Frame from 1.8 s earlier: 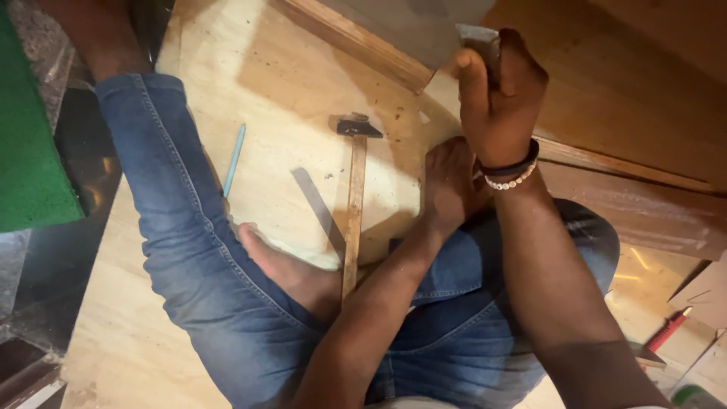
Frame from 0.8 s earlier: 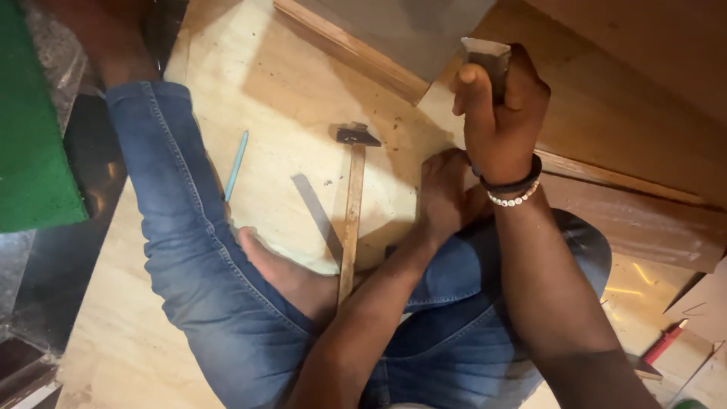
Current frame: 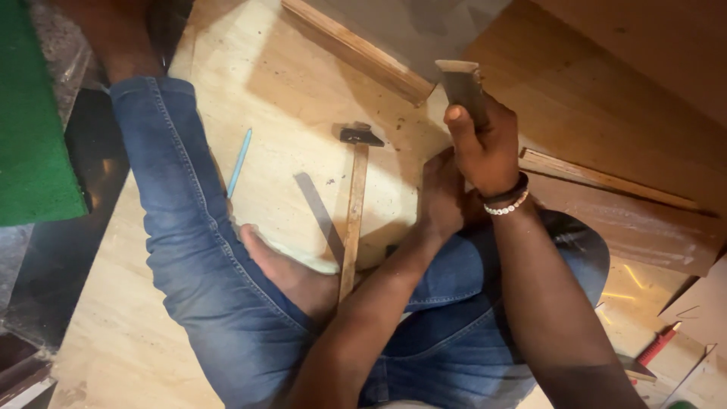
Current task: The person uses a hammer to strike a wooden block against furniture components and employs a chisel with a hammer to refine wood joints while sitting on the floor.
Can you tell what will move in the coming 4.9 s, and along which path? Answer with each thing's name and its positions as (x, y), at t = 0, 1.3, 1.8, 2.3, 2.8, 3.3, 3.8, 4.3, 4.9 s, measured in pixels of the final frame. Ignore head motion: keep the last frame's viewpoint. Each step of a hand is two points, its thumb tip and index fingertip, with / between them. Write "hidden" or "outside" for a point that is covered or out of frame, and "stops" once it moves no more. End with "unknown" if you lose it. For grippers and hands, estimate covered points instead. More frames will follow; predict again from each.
wide chisel with red and blue handle: (471, 119) (489, 98) (484, 97) (488, 80) (506, 118) hidden hidden hidden hidden
left hand: (490, 184)/(482, 158) (483, 183)/(468, 160) (481, 183)/(469, 159) (488, 174)/(473, 151) (437, 105)/(370, 71) outside outside outside outside
right hand: (450, 107)/(451, 120) (467, 81)/(464, 104) (464, 78)/(464, 105) (465, 67)/(467, 96) (507, 84)/(494, 79) (512, 15)/outside outside outside outside

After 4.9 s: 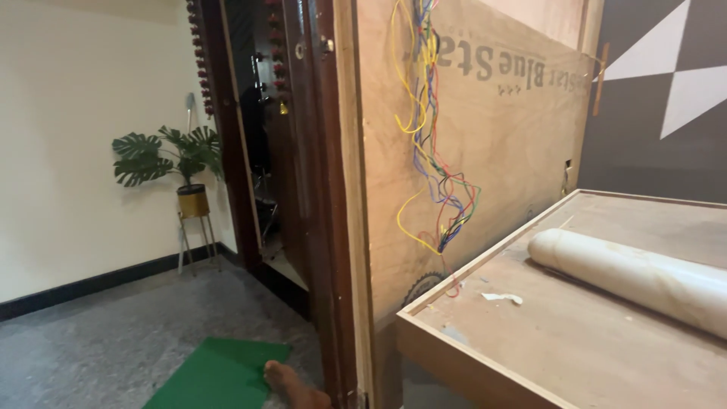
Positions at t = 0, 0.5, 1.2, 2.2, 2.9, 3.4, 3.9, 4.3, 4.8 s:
left hand: (304, 372)/(253, 360) (301, 388)/(247, 377) (438, 399)/(429, 400) outside outside outside outside outside outside/(349, 406)
right hand: (464, 383)/(462, 386) (479, 401)/outside outside outside outside outside outside outside outside

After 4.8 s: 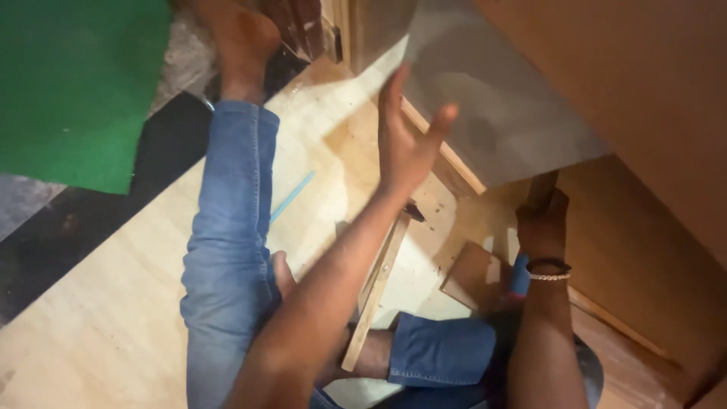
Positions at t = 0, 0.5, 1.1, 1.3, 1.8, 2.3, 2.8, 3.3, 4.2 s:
wide chisel with red and blue handle: (532, 231) (509, 239) (517, 234) (517, 234) (559, 232) (661, 342) outside outside hidden
left hand: (452, 111)/(404, 69) (458, 75)/(397, 33) (422, 211)/(409, 185) (429, 210)/(415, 197) (445, 237)/(428, 189) (446, 241)/(440, 204) (444, 237)/(434, 199) (443, 242)/(436, 202) (430, 239)/(414, 193)
right hand: (525, 204)/(542, 194) (506, 208)/(524, 194) (561, 153)/(557, 165) (561, 173)/(566, 177) (553, 249)/(562, 253) (650, 365)/(637, 358) outside outside (610, 313)/(611, 308)

